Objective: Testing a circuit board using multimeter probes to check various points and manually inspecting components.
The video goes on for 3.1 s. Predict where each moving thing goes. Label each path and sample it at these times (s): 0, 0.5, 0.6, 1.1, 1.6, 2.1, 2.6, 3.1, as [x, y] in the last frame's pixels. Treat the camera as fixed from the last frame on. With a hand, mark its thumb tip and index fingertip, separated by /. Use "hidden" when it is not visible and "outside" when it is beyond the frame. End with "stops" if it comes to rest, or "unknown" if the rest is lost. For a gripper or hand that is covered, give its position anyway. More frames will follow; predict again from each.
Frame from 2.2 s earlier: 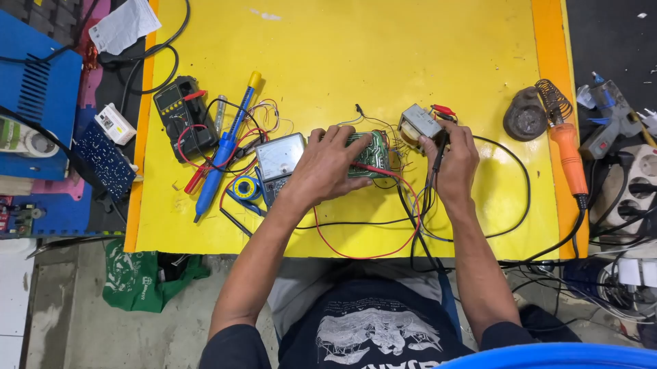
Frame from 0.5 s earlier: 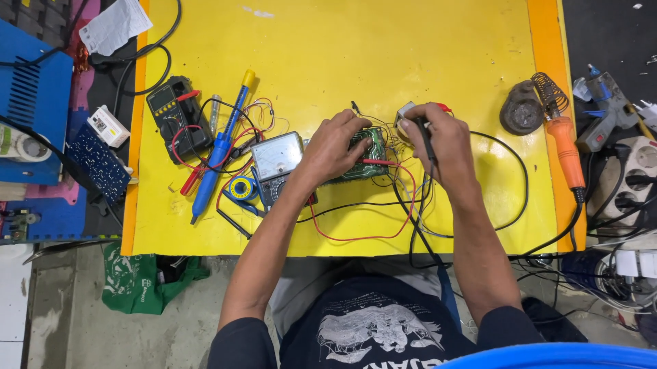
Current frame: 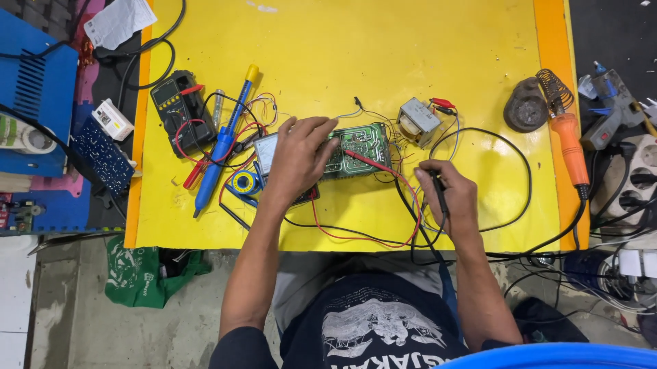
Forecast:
red multimeter probe: [364, 160] [364, 160] [347, 179] [333, 259] [286, 238] [244, 135] [250, 162] hidden
black multimeter probe: [439, 194] [416, 218] [403, 251] [361, 276] [305, 249] [250, 127] [278, 132] [278, 132]
left hand: [338, 141]/[338, 123] [365, 207]/[377, 184] [373, 222]/[374, 196] [345, 246]/[356, 231] [296, 221]/[310, 206] [255, 128]/[248, 106] [261, 163]/[261, 119] [320, 198]/[329, 159]
right hand: [418, 172]/[421, 167] [395, 197]/[399, 199] [376, 228]/[378, 228] [338, 248]/[344, 229] [377, 264]/[373, 239] [399, 300]/[395, 292] [453, 271]/[449, 271] [429, 269]/[446, 270]

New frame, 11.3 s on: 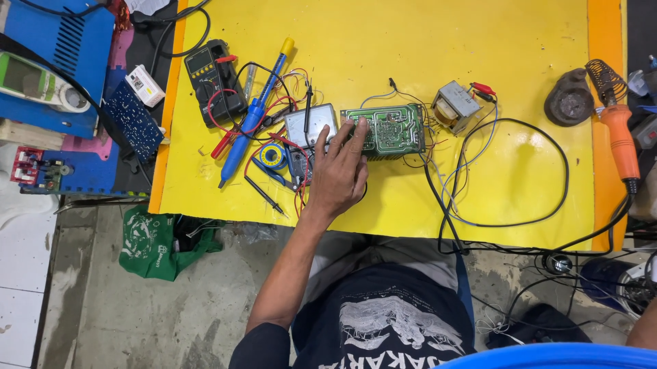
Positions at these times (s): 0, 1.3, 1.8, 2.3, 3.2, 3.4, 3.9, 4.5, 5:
left hand: [362, 159]/[368, 122] [359, 156]/[353, 119] [363, 155]/[351, 118] [362, 155]/[344, 120] [362, 156]/[338, 119] [361, 156]/[335, 122] [371, 129]/[341, 123] [364, 130]/[342, 126] [360, 131]/[340, 125]

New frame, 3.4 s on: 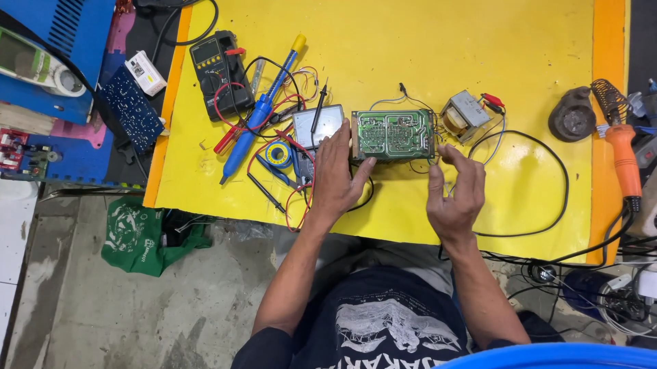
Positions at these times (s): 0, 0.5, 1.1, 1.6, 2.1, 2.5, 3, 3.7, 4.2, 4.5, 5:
left hand: [374, 159]/[348, 123] [384, 132]/[352, 124] [376, 133]/[354, 128] [373, 133]/[352, 126] [374, 133]/[349, 126] [375, 131]/[350, 120] [379, 140]/[347, 117] [377, 155]/[374, 131] [380, 172]/[374, 149] [372, 177]/[368, 155] [376, 175]/[368, 149]
right hand: [430, 166]/[443, 146] [408, 183]/[412, 168] [372, 164]/[379, 134] [375, 160]/[378, 134] [376, 161]/[377, 135] [378, 163]/[386, 134] [383, 166]/[383, 139] [378, 171]/[383, 142] stops

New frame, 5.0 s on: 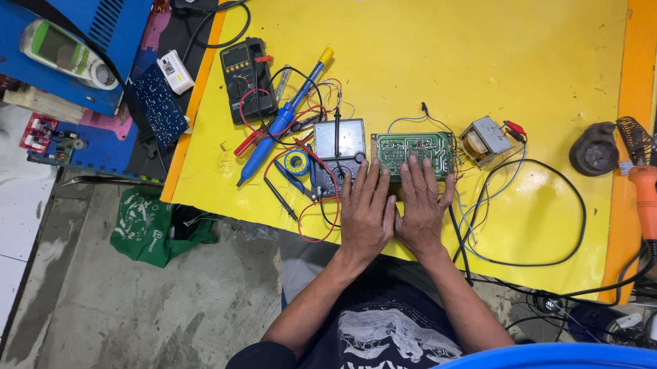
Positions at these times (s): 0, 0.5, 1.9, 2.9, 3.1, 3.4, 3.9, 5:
red multimeter probe: [308, 152] [300, 143] [308, 153] [388, 208] [388, 206] [366, 185] [378, 165] [375, 174]
black multimeter probe: [338, 131] [338, 131] [469, 207] [417, 210] [423, 213] [432, 201] [420, 202] [429, 194]
left hand: [394, 196]/[389, 170] [349, 152]/[337, 145] [302, 182]/[309, 167] [381, 211]/[389, 200] [396, 212]/[392, 182] [379, 182]/[382, 168] [382, 164]/[386, 152] [382, 172]/[385, 164]
right hand: [390, 192]/[401, 164] [382, 194]/[403, 165] [473, 200]/[463, 188] [402, 217]/[404, 196] [403, 209]/[402, 199] [415, 188]/[412, 172] [407, 192]/[416, 172] [411, 178]/[417, 169]

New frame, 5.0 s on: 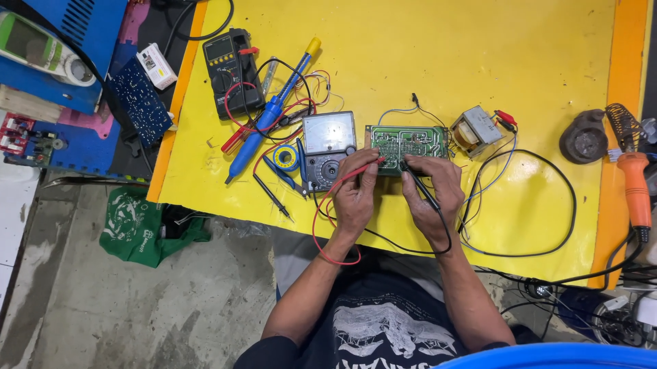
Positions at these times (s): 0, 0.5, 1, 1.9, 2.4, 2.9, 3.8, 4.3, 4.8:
left hand: [374, 165]/[377, 157] [382, 164]/[382, 157] [381, 165]/[381, 158] [383, 161]/[385, 154] stops

